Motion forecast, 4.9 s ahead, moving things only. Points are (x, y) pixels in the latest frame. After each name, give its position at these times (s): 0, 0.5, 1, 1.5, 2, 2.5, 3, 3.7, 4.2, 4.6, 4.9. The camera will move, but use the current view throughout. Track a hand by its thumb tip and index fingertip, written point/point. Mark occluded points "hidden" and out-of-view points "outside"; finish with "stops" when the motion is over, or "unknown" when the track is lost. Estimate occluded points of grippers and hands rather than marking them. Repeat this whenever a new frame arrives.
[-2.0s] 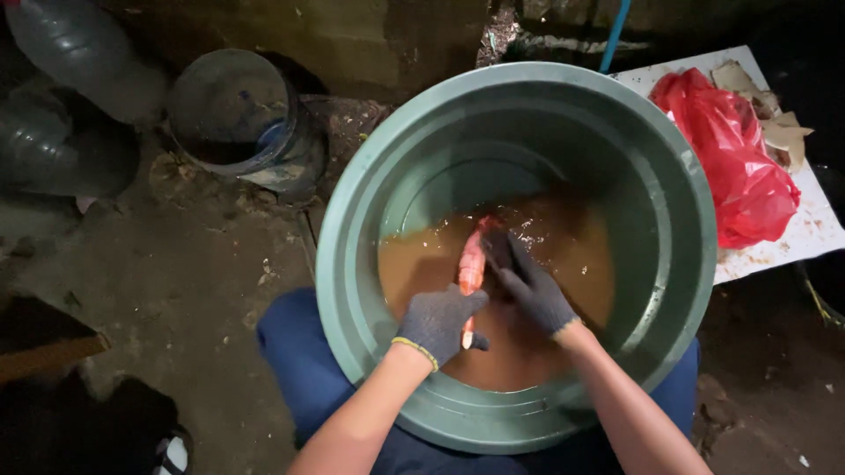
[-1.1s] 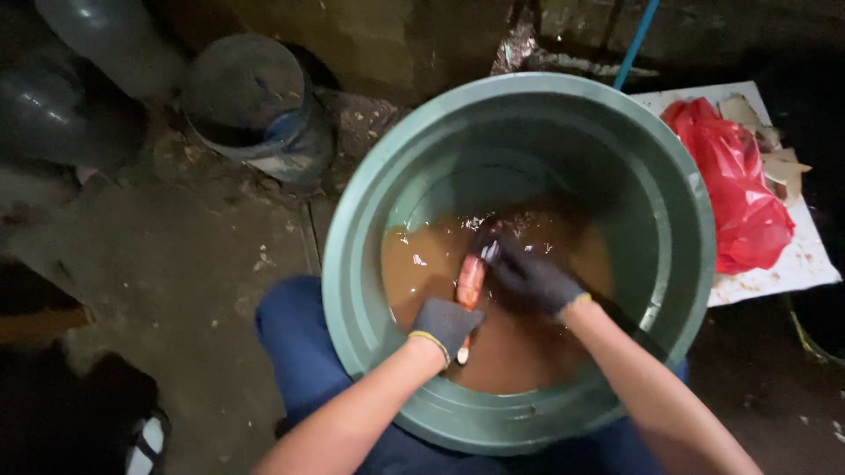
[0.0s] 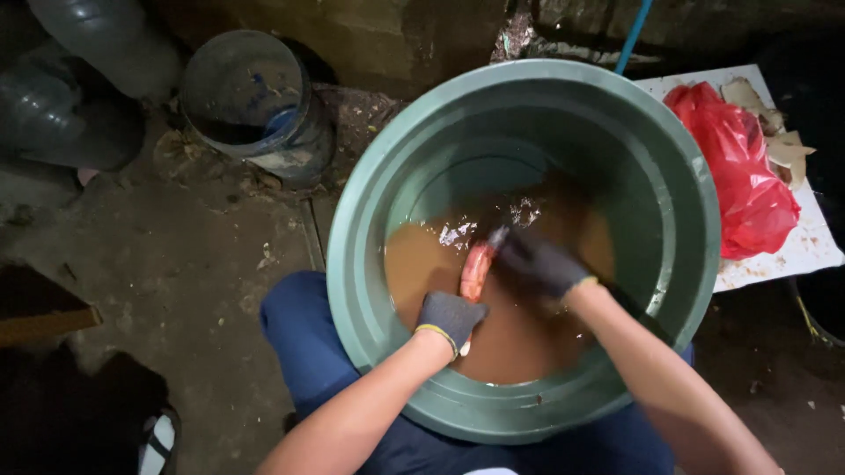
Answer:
reddish cassava root: (474, 278) (483, 267) (448, 231) (448, 240) (437, 244) (443, 244) (443, 243) (455, 250) (461, 254) stops
small dark scrub brush: (502, 240) (562, 233) (573, 233) (559, 237) (457, 235) (486, 238) (489, 237) (503, 241) (485, 247) (507, 241) (495, 249)
left hand: (472, 319)/(461, 328) (499, 324)/(488, 307) (400, 221)/(435, 230) (394, 228)/(425, 234) (394, 229)/(425, 239) (400, 226)/(430, 234) (395, 224)/(428, 233) (441, 234)/(444, 246) (456, 247)/(453, 234) stops
right hand: (496, 251)/(498, 236) (571, 234)/(574, 236) (580, 246)/(583, 256) (549, 226)/(565, 222) (466, 267)/(475, 228) (479, 249)/(492, 217) (481, 251)/(496, 229) (494, 257)/(510, 238) (494, 273)/(503, 244) (496, 249)/(508, 243) (499, 263)/(502, 263)

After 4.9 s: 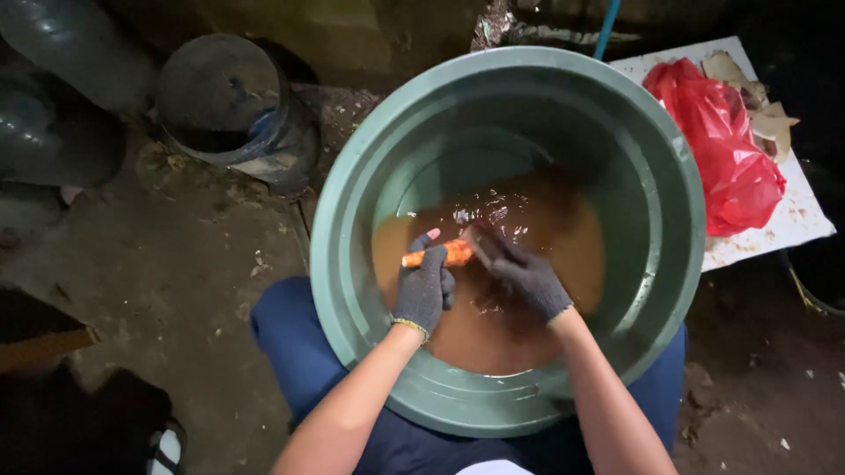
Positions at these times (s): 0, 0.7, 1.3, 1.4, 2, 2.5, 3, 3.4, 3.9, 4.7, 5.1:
reddish cassava root: (449, 253) (458, 250) (473, 258) (472, 262) (473, 279) (487, 302) (486, 286) (482, 294) (488, 294) stops
small dark scrub brush: (482, 243) (500, 246) (523, 240) (539, 236) (508, 251) (540, 247) (532, 254) (500, 242) (509, 242) (530, 230) (515, 244)
left hand: (442, 247)/(439, 233) (456, 246)/(454, 247) (475, 270)/(458, 253) (471, 275)/(458, 250) (481, 294)/(473, 280) (486, 331)/(489, 331) (482, 323)/(495, 319) (487, 341)/(492, 325) (492, 344)/(496, 325) (491, 371)/(502, 319) (487, 326)/(471, 288)
right hand: (486, 257)/(491, 256) (508, 253)/(514, 233) (509, 241)/(519, 238) (547, 237)/(541, 242) (507, 260)/(510, 249) (533, 256)/(549, 261) (534, 261)/(541, 259) (496, 257)/(506, 245) (510, 256)/(517, 253) (538, 234)/(550, 242) (502, 246)/(516, 237)

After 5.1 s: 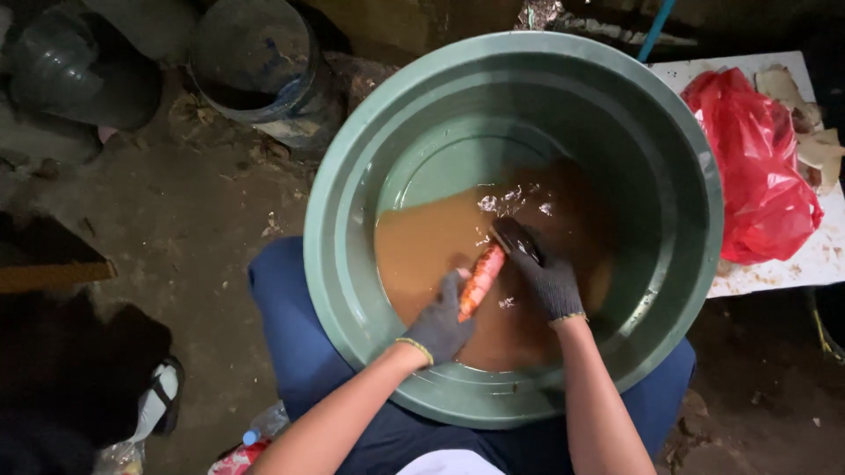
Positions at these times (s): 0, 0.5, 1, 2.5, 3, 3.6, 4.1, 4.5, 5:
reddish cassava root: (481, 278) (483, 266) (495, 273) (494, 257) (483, 262) (475, 268) (464, 266) (468, 270) (470, 272)
small dark scrub brush: (514, 239) (510, 244) (521, 247) (547, 231) (532, 233) (549, 223) (551, 236) stops
left hand: (473, 316)/(464, 276) (490, 272)/(482, 269) (503, 280)/(489, 291) (494, 274)/(477, 281) (456, 258)/(455, 280) (464, 252)/(478, 280) (453, 253)/(478, 264) (424, 257)/(487, 246) (445, 262)/(481, 260)
right hand: (499, 239)/(516, 231) (491, 242)/(504, 237) (501, 251)/(509, 235) (533, 237)/(546, 251) (527, 244)/(538, 254) (542, 230)/(549, 242) (541, 228)/(548, 237) (539, 229)/(547, 247) (542, 225)/(557, 229)

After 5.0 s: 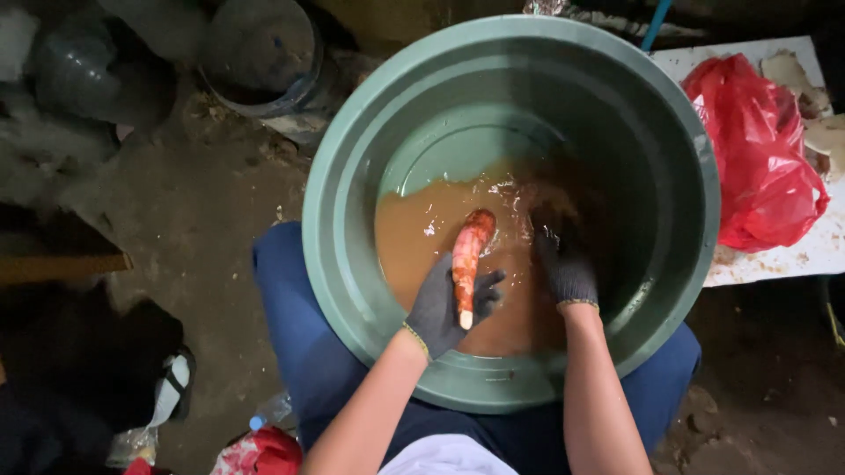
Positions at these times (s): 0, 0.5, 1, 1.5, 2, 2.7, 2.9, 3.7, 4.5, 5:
reddish cassava root: (466, 260) (447, 284) (458, 281) (466, 249) (467, 241) (463, 245) (464, 245) (466, 248) (465, 248) (471, 240)
small dark scrub brush: (545, 224) (547, 246) (516, 241) (469, 235) (498, 200) (476, 219) (485, 209) (478, 212) (485, 210) (468, 240)
left hand: (442, 250)/(477, 248) (426, 286)/(442, 302) (445, 293)/(453, 309) (451, 248)/(467, 277) (454, 249)/(468, 260) (450, 248)/(471, 259) (454, 243)/(464, 228) (452, 255)/(468, 261) (451, 254)/(467, 259) (460, 260)/(471, 285)
right hand: (537, 213)/(554, 218) (539, 249)/(550, 244) (510, 250)/(528, 239) (474, 249)/(464, 218) (494, 206)/(490, 183) (483, 231)/(478, 226) (481, 222)/(489, 229) (481, 227)/(469, 207) (483, 229)/(475, 209) (469, 253)/(462, 229)

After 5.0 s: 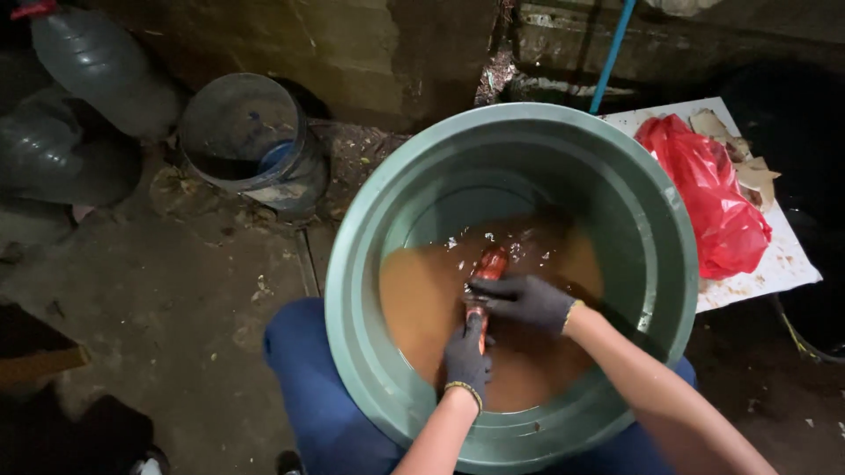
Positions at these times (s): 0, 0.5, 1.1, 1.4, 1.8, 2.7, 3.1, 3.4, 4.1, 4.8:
reddish cassava root: (481, 293) (484, 300) (486, 302) (489, 294) (489, 292) (465, 275) (464, 276) (471, 277) (487, 294) (499, 312)
small dark scrub brush: (481, 294) (510, 265) (500, 260) (511, 250) (516, 249) (540, 287) (533, 286) (532, 282) (538, 283) (520, 289)
left hand: (473, 314)/(486, 337) (482, 318)/(489, 324) (486, 316)/(489, 323) (486, 317)/(489, 317) (486, 319)/(489, 331) (477, 309)/(449, 298) (471, 307)/(451, 296) (483, 314)/(467, 305) (506, 320)/(494, 328) (475, 313)/(511, 339)
right hand: (484, 307)/(472, 283) (505, 275)/(498, 256) (498, 283)/(488, 260) (501, 267)/(493, 252) (507, 255)/(501, 241) (530, 294)/(555, 275) (527, 294)/(548, 285) (524, 288)/(544, 284) (525, 288)/(546, 290) (511, 303)/(525, 274)

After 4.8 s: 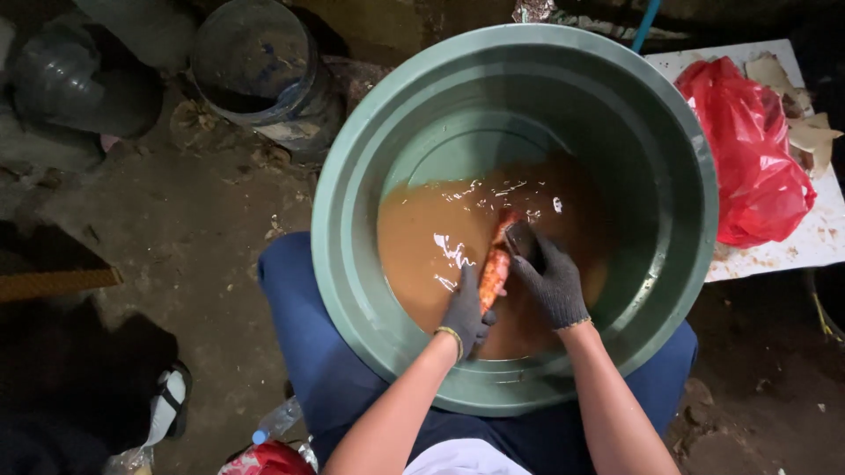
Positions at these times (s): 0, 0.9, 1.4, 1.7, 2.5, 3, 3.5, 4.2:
small dark scrub brush: (520, 241) (499, 273) (512, 249) (504, 278) (510, 256) (464, 284) (466, 281) (474, 276)
left hand: (471, 263)/(506, 292) (472, 265)/(482, 284) (475, 271)/(485, 300) (472, 271)/(486, 316) (434, 269)/(485, 265) (430, 263)/(484, 249) (431, 264)/(477, 254) (443, 259)/(474, 259)
right hand: (508, 254)/(528, 227) (494, 294)/(499, 256) (497, 259)/(514, 252) (503, 300)/(499, 266) (490, 270)/(516, 250) (455, 307)/(472, 270) (462, 304)/(470, 272) (467, 298)/(473, 266)

